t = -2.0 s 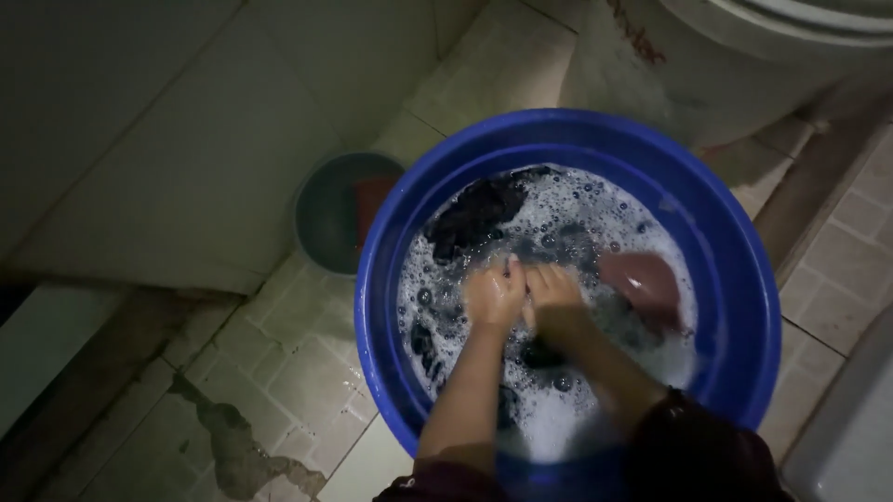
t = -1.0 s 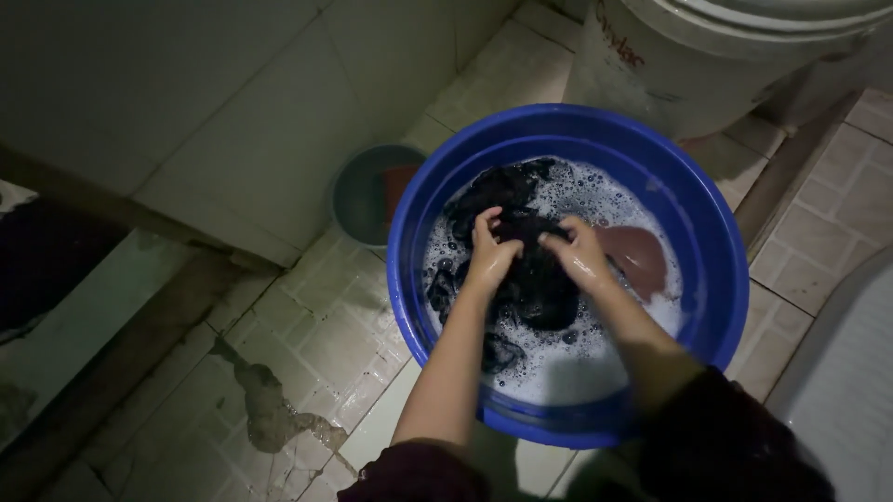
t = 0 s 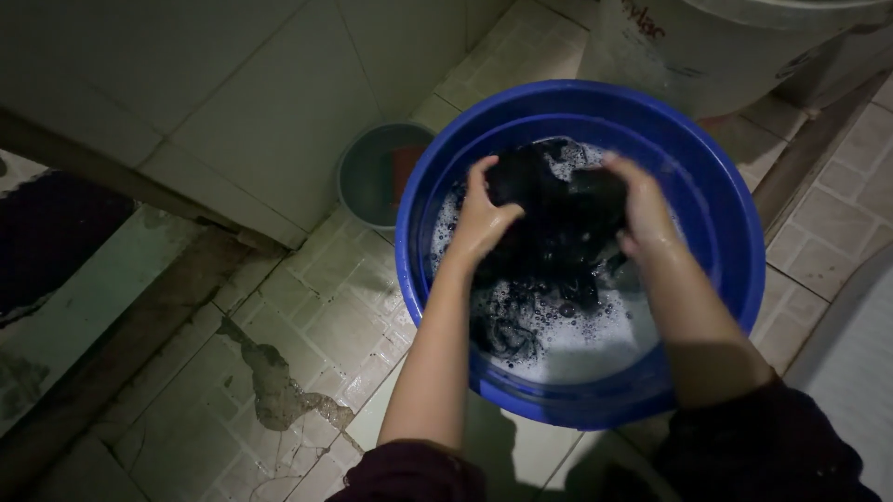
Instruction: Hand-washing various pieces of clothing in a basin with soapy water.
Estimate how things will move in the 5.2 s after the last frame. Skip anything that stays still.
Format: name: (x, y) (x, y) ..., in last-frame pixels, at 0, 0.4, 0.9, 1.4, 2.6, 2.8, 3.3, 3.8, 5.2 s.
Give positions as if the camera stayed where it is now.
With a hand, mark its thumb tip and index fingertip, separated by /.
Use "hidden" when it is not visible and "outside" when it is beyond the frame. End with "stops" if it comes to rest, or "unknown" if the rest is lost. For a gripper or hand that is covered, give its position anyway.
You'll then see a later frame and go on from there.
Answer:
black garment: (558, 223) (537, 227) (535, 214) (538, 211) (550, 242) (547, 248) (534, 229) (538, 245) (550, 164)
left hand: (513, 203)/(492, 161) (533, 248)/(502, 188) (523, 234)/(515, 201) (517, 222)/(519, 205) (536, 232)/(533, 234) (534, 223)/(529, 236) (523, 208)/(521, 223) (498, 214)/(506, 229) (459, 131)/(460, 120)
right hand: (611, 156)/(589, 169) (528, 241)/(552, 186) (528, 230)/(549, 198) (539, 216)/(549, 200) (545, 242)/(548, 231) (545, 228)/(549, 229) (538, 206)/(541, 210) (570, 218)/(564, 199) (633, 123)/(644, 89)

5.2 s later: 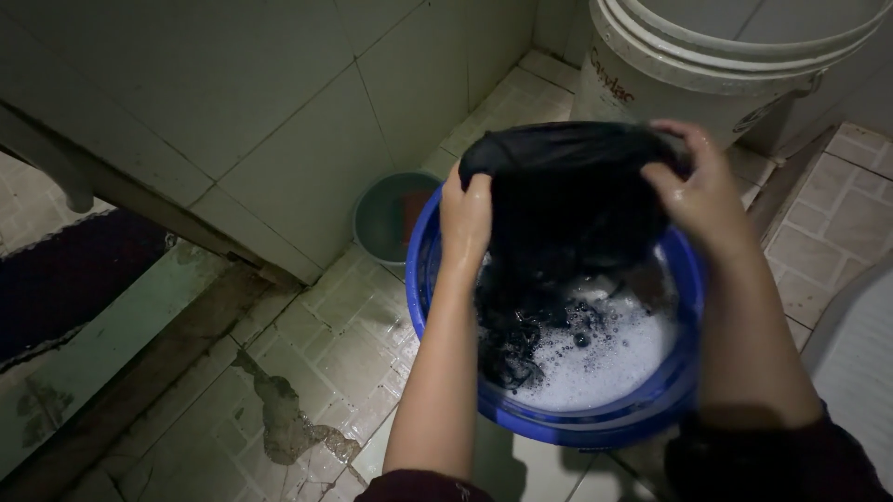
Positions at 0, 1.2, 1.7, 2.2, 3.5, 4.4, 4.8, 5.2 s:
black garment: (572, 202) (605, 197) (548, 268) (529, 255) (539, 259) (539, 217) (573, 209) (525, 217)
left hand: (483, 169)/(482, 160) (514, 232)/(512, 229) (527, 230)/(513, 233) (531, 267)/(516, 241) (512, 233)/(511, 244) (488, 162)/(519, 167) (513, 197)/(531, 200) (504, 209)/(531, 195)
right hand: (653, 164)/(662, 133) (691, 137)/(634, 135) (551, 252)/(576, 197) (526, 279)/(531, 237) (530, 303)/(548, 224) (555, 230)/(565, 209) (589, 205)/(615, 192) (526, 250)/(585, 173)

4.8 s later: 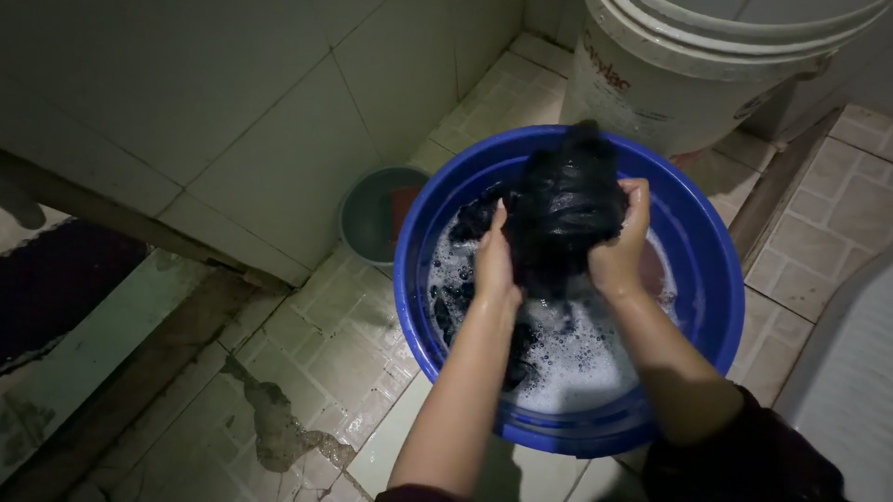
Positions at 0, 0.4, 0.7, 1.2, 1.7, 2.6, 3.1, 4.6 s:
black garment: (565, 209) (514, 219) (506, 236) (547, 223) (573, 245) (593, 260) (581, 256) (668, 211)
left hand: (499, 199)/(520, 200) (491, 209)/(520, 193) (490, 213)/(510, 203) (507, 213)/(482, 193) (556, 254)/(545, 218) (594, 314)/(594, 277) (628, 346)/(644, 319) (678, 220)/(654, 152)
right hand: (582, 205)/(610, 190) (515, 259)/(577, 174) (495, 297)/(499, 209) (584, 198)/(593, 185) (588, 197)/(564, 203) (599, 227)/(579, 237) (576, 239)/(569, 244) (703, 224)/(710, 155)

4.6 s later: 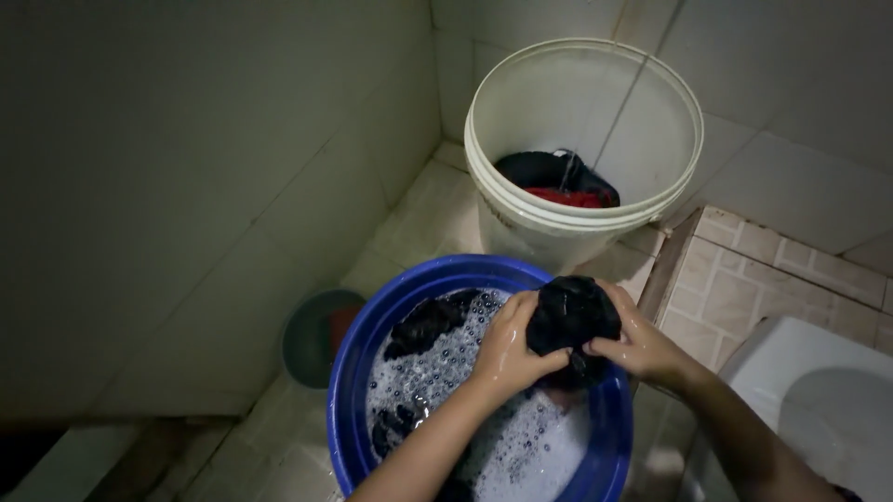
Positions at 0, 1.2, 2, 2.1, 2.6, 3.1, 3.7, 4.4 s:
black garment: (572, 323) (594, 176) (565, 158) (565, 158) (565, 158) hidden hidden hidden
black garment: (396, 425) (396, 425) (396, 425) (396, 425) (396, 425) (396, 425) (434, 438) (457, 393)
left hand: (566, 357)/(542, 295) (567, 169)/(575, 135) (560, 162)/(529, 120) (561, 167)/(530, 125) (548, 237)/(507, 188) (452, 367)/(416, 323) (443, 425)/(437, 382) (449, 400)/(431, 344)
right hand: (593, 347)/(593, 283) (592, 189)/(613, 145) (591, 173)/(620, 122) (592, 171)/(620, 123) (549, 243)/(563, 189) (466, 374)/(458, 330) (467, 436)/(445, 389) (467, 362)/(466, 353)

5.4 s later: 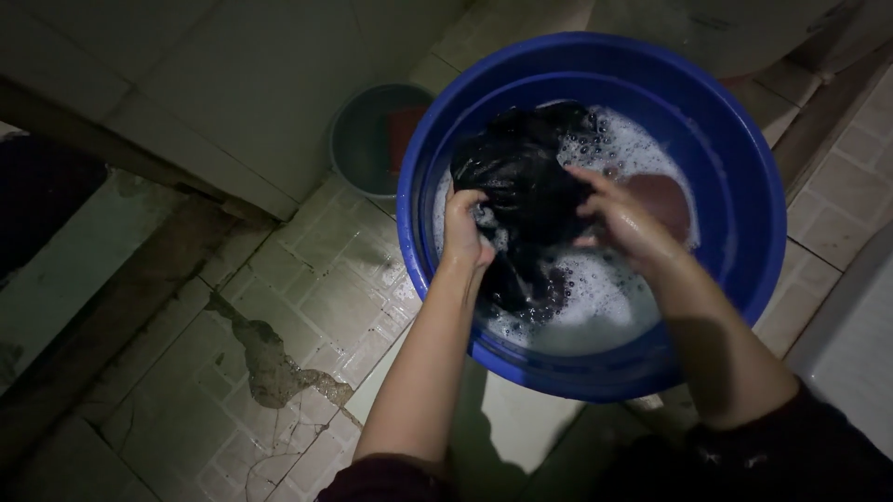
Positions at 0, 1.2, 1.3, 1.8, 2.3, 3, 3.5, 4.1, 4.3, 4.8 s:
black garment: (523, 202) (553, 211) (545, 221) (544, 228) (523, 218) (518, 237) (539, 218) (543, 211) (549, 208) (588, 182)
left hand: (481, 196)/(483, 163) (501, 171)/(536, 177) (500, 177)/(532, 184) (544, 223)/(526, 188) (501, 176)/(507, 174) (510, 192)/(519, 207) (498, 192)/(500, 175) (511, 259)/(493, 202) (519, 246)/(493, 189) (514, 176)/(528, 208)
right hand: (586, 203)/(570, 170) (606, 176)/(575, 145) (573, 191)/(564, 169) (564, 201)/(544, 204) (563, 201)/(569, 147) (522, 200)/(527, 198) (552, 191)/(548, 163) (521, 242)/(513, 198) (549, 218)/(554, 192) (627, 171)/(619, 135)

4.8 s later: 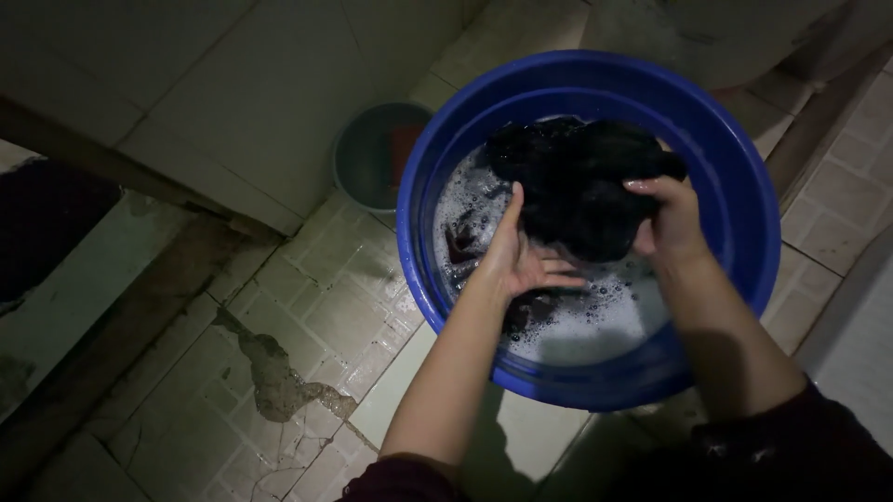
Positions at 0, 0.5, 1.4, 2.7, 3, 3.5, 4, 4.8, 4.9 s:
black garment: (593, 192) (572, 215) (573, 197) (563, 235) (565, 235) (566, 246) (559, 241) (564, 195) (569, 207)
left hand: (519, 187)/(532, 219) (503, 169)/(526, 174) (505, 154)/(523, 180) (592, 244)/(574, 203) (590, 225)/(536, 143) (614, 253)/(586, 210) (547, 211)/(546, 206) (431, 152)/(529, 140) (496, 162)/(524, 142)
right hand: (632, 181)/(623, 146) (632, 214)/(610, 196) (568, 224)/(603, 172) (590, 188)/(575, 193) (624, 187)/(577, 167) (594, 212)/(583, 201) (597, 189)/(591, 158) (669, 161)/(586, 156) (677, 161)/(594, 141)

